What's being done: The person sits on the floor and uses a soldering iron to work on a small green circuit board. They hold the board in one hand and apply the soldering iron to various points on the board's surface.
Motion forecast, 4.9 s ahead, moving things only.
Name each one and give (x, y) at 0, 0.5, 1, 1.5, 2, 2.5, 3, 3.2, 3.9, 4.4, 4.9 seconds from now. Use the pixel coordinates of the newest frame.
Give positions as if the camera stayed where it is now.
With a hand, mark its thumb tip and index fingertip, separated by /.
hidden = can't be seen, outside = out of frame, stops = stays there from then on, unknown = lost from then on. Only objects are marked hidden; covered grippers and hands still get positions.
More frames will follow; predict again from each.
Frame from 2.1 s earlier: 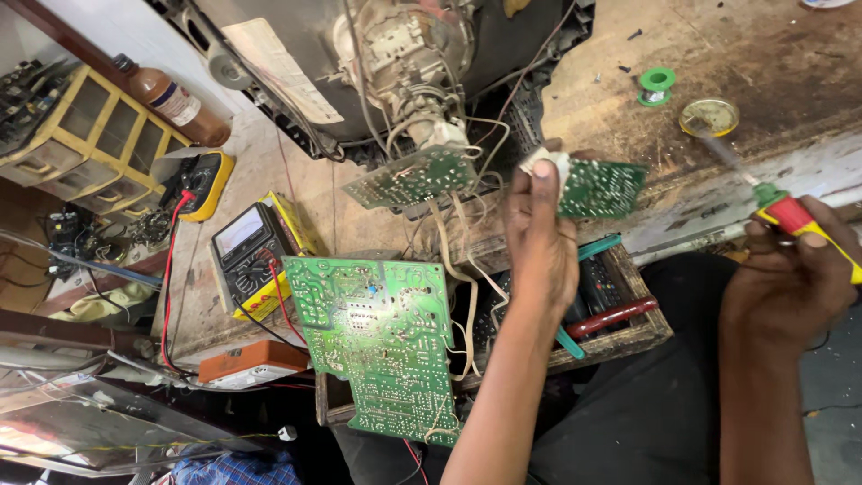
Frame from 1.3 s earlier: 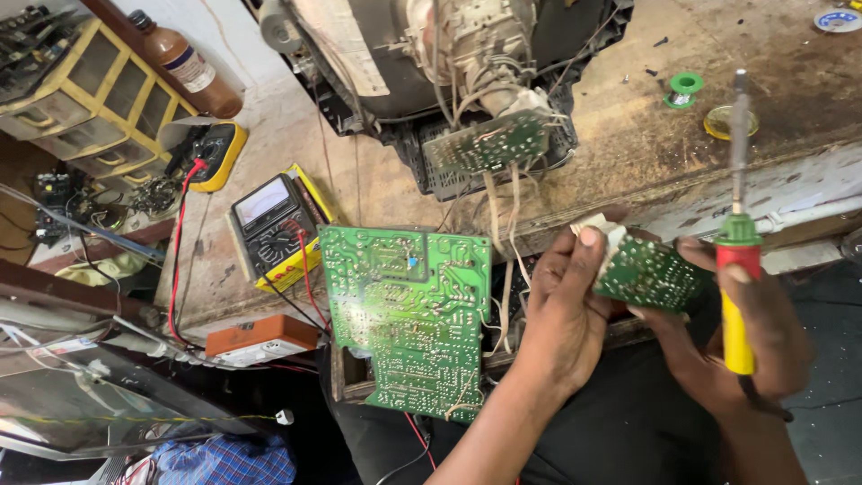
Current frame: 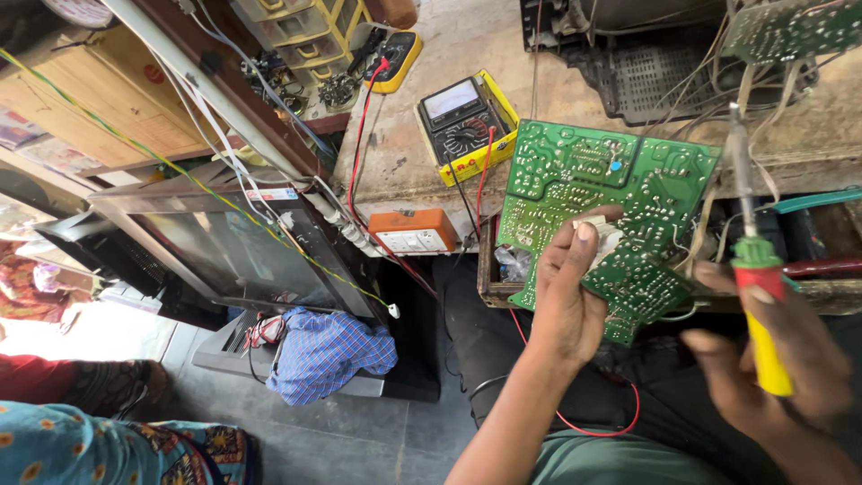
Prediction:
red and yellow soldering iron: (757, 263) (784, 335) (741, 413) (721, 412) (721, 402) (730, 412) (751, 429) (754, 434) (758, 443) (749, 411) (640, 363)
small green circuit board: (638, 284) (605, 376) (601, 414) (598, 418) (602, 416) (604, 422) (607, 422) (609, 425) (615, 428) (618, 435) (630, 415)
white plastic CRT socket: (599, 237) (612, 326) (586, 359) (584, 366) (594, 371) (583, 366) (580, 365) (582, 365) (582, 373) (613, 392) (607, 386)
left hand: (584, 228)/(614, 213) (609, 304)/(631, 309) (596, 362)/(599, 365) (594, 367)/(604, 371) (577, 343)/(611, 371) (598, 366)/(611, 375) (597, 360)/(616, 373) (597, 360)/(618, 375) (598, 365)/(614, 384) (602, 360)/(637, 388) (596, 388)/(620, 374)
right hand: (687, 335)/(751, 282) (789, 382)/(808, 358) (793, 418)/(768, 420) (772, 411)/(743, 421) (773, 402)/(744, 417) (785, 416)/(751, 425) (811, 443)/(777, 439) (816, 451)/(781, 448) (824, 461)/(786, 455) (703, 475)/(718, 426) (626, 440)/(630, 381)

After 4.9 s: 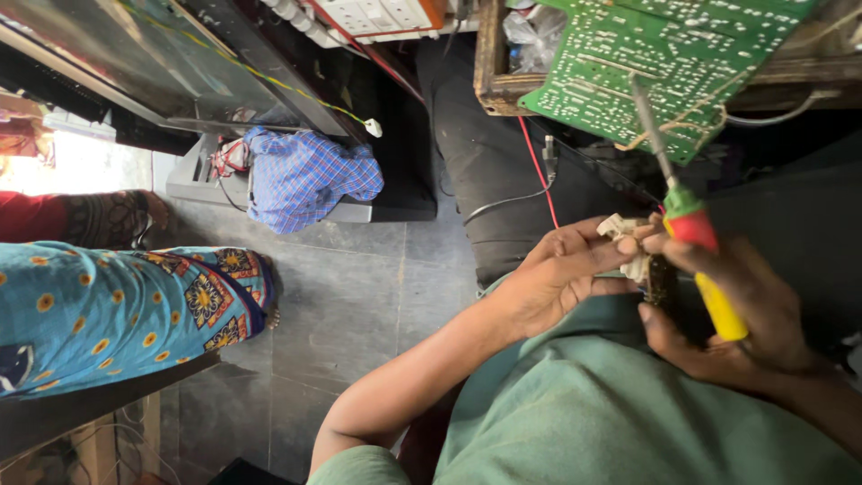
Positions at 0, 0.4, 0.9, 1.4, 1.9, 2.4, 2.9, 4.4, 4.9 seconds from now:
red and yellow soldering iron: (687, 213) (724, 191) (693, 202) (818, 293) (770, 322) (765, 316) (761, 317) (792, 258) (780, 267)
small green circuit board: (657, 279) (682, 268) (669, 280) (639, 301) (643, 306) (640, 306) (639, 303) (714, 391) (726, 342)
white plastic CRT socket: (628, 242) (635, 242) (620, 234) (626, 247) (633, 251) (631, 250) (627, 248) (693, 294) (715, 302)
left hand: (614, 248)/(645, 225) (635, 245)/(642, 207) (623, 235)/(645, 203) (632, 255)/(654, 236) (631, 262)/(656, 242) (628, 263)/(653, 241) (626, 258)/(651, 238) (713, 382)/(728, 247) (771, 375)/(756, 228)
right hand: (647, 307)/(674, 242) (676, 288)/(721, 223) (644, 300)/(683, 224) (816, 331)/(800, 295) (841, 335)/(799, 323) (829, 322)/(778, 307) (829, 326)/(781, 308) (764, 336)/(781, 309) (763, 323)/(757, 277)

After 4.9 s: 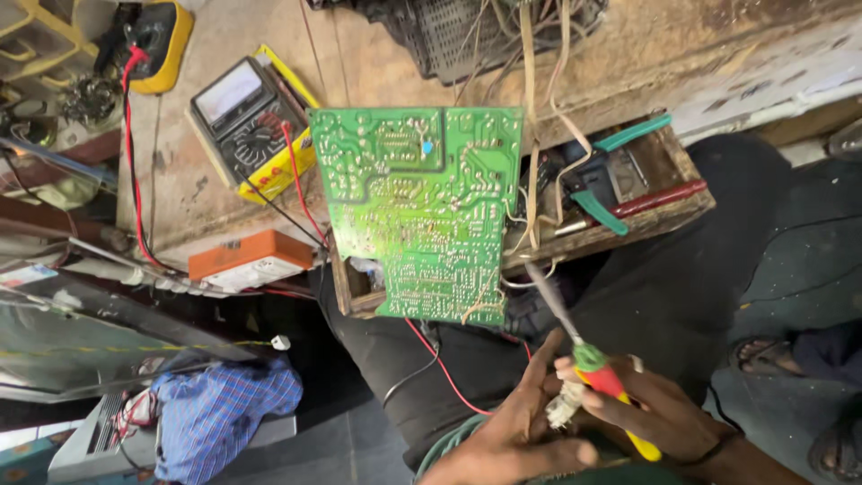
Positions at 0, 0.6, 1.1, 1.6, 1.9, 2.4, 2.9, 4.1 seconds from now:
red and yellow soldering iron: (593, 364) hidden hidden (634, 371) (633, 368) (638, 334) (615, 322) (816, 308)
small green circuit board: (572, 440) (563, 389) (488, 349) (454, 342) (449, 329) (499, 347) (539, 336) (657, 220)
white plastic CRT socket: (566, 404) hidden hidden hidden hidden hidden hidden (653, 30)
left hand: (588, 462)/(563, 341) (561, 424)/(553, 366) (486, 371)/(486, 327) (447, 365)/(435, 321) (435, 341)/(425, 300) (489, 355)/(487, 307) (518, 355)/(512, 287) (637, 221)/(634, 172)
right hand: (604, 410)/(579, 377) (649, 168)/(659, 138) (664, 299)/(657, 273) (671, 372)/(639, 369) (671, 375)/(637, 392) (598, 415)/(619, 377) (573, 375)/(600, 352) outside/(843, 318)

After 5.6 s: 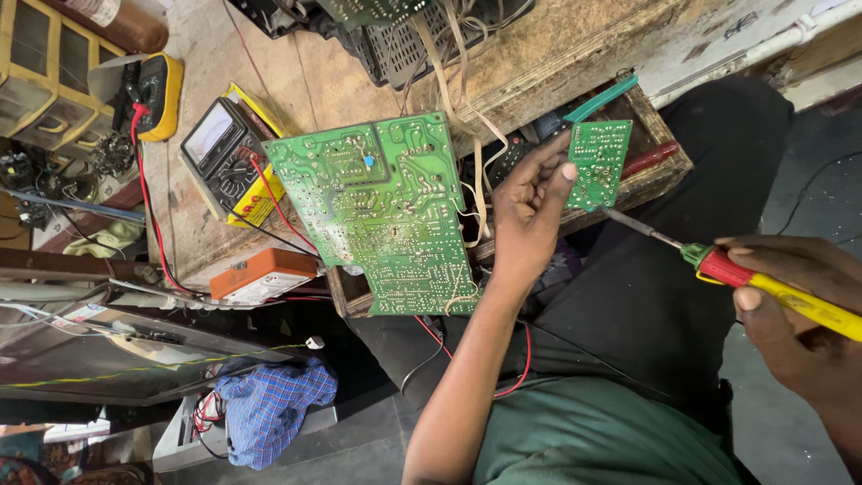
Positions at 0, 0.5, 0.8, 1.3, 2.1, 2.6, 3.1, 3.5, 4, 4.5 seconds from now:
red and yellow soldering iron: (719, 265) (712, 264) (714, 263) (718, 264) (733, 247) (744, 203) (743, 185) (744, 182) (749, 185) (850, 10)
small green circuit board: (597, 166) (597, 167) (596, 167) (599, 169) (610, 173) (613, 174) (629, 179) (635, 182) (616, 172) (576, 151)
left hand: (573, 169)/(571, 133) (574, 174)/(571, 137) (572, 171)/(571, 137) (575, 175)/(572, 138) (583, 180)/(582, 153) (587, 187)/(586, 156) (593, 194)/(599, 174) (599, 198)/(605, 177) (586, 180)/(584, 147) (556, 162)/(520, 134)
right hand: (739, 278)/(743, 253) (727, 280)/(734, 254) (731, 279)/(738, 258) (732, 279)/(740, 255) (759, 253)/(751, 231) (790, 195)/(748, 205) (799, 180)/(755, 207) (794, 169)/(758, 197) (796, 176)/(761, 197) outside/(861, 33)

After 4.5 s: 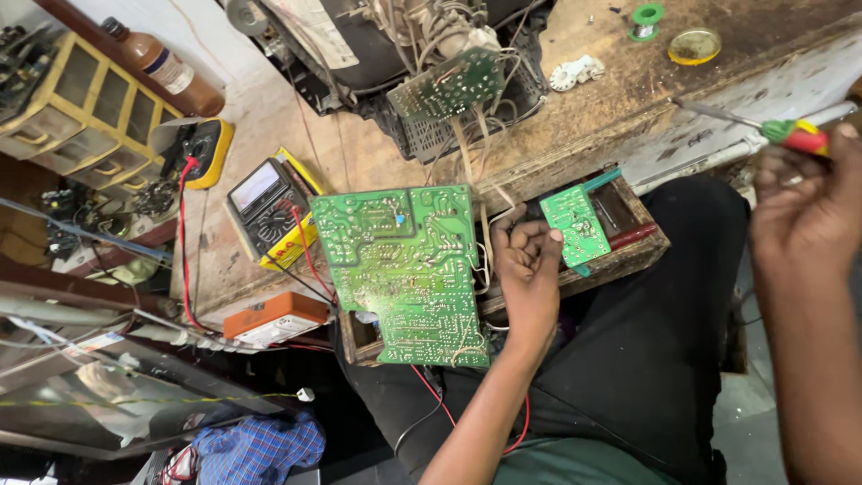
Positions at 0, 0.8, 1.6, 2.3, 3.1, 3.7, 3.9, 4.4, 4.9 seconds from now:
red and yellow soldering iron: (795, 136) (790, 146) (722, 282) (680, 301) (690, 298) (690, 295) (689, 295) (694, 294) (705, 295)
left hand: (558, 234)/(527, 207) (554, 239)/(527, 210) (561, 242)/(545, 219) (563, 245)/(551, 223) stops
right hand: (841, 148)/(806, 154) (831, 172)/(796, 167) (762, 291)/(751, 286) (696, 317)/(708, 292) (708, 313)/(723, 297) (708, 307)/(718, 290) (711, 307)/(719, 289) (714, 308)/(722, 288) (727, 312)/(735, 287)

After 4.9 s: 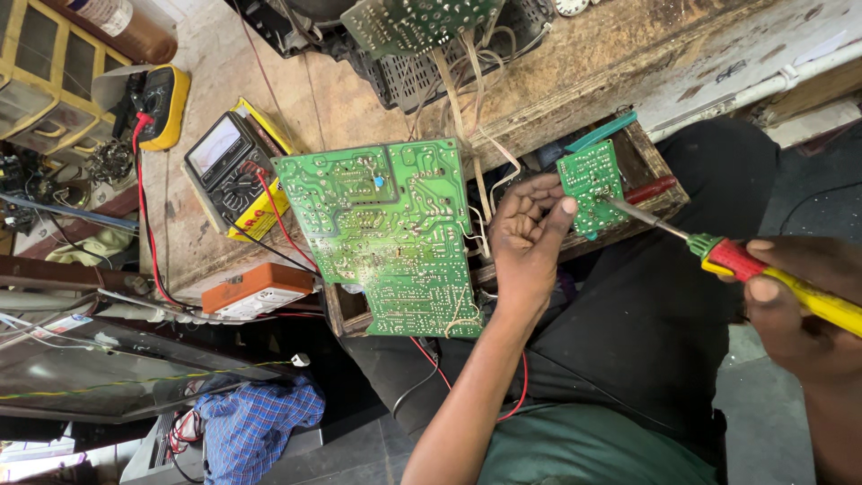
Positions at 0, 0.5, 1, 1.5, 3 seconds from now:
red and yellow soldering iron: (727, 256) (723, 253) (720, 257) (720, 257) (795, 73)
right hand: (752, 275)/(762, 246) (747, 271)/(758, 249) (740, 279)/(754, 252) (744, 276)/(756, 246) (832, 97)/(824, 81)

